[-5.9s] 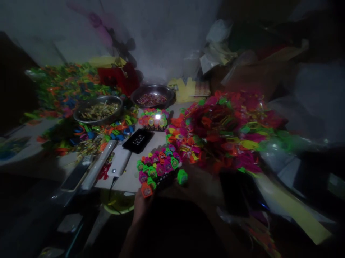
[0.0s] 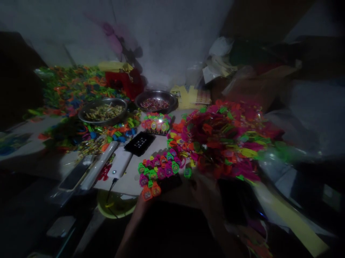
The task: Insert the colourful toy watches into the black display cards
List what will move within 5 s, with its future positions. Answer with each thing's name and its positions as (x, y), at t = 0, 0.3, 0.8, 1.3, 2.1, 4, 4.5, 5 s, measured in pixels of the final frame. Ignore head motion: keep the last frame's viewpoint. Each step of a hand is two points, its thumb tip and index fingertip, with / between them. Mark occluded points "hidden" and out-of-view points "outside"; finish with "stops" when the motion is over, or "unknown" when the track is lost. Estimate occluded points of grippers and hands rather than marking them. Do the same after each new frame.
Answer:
green toy watch: (188, 172) (171, 187) (164, 187) (161, 185) stops
right hand: (190, 182)/(189, 177) (170, 186)/(170, 180) (162, 194)/(159, 185) (161, 187)/(157, 181) (204, 169)/(207, 165) (168, 195)/(164, 189) (191, 185)/(189, 178) (207, 179)/(207, 175)

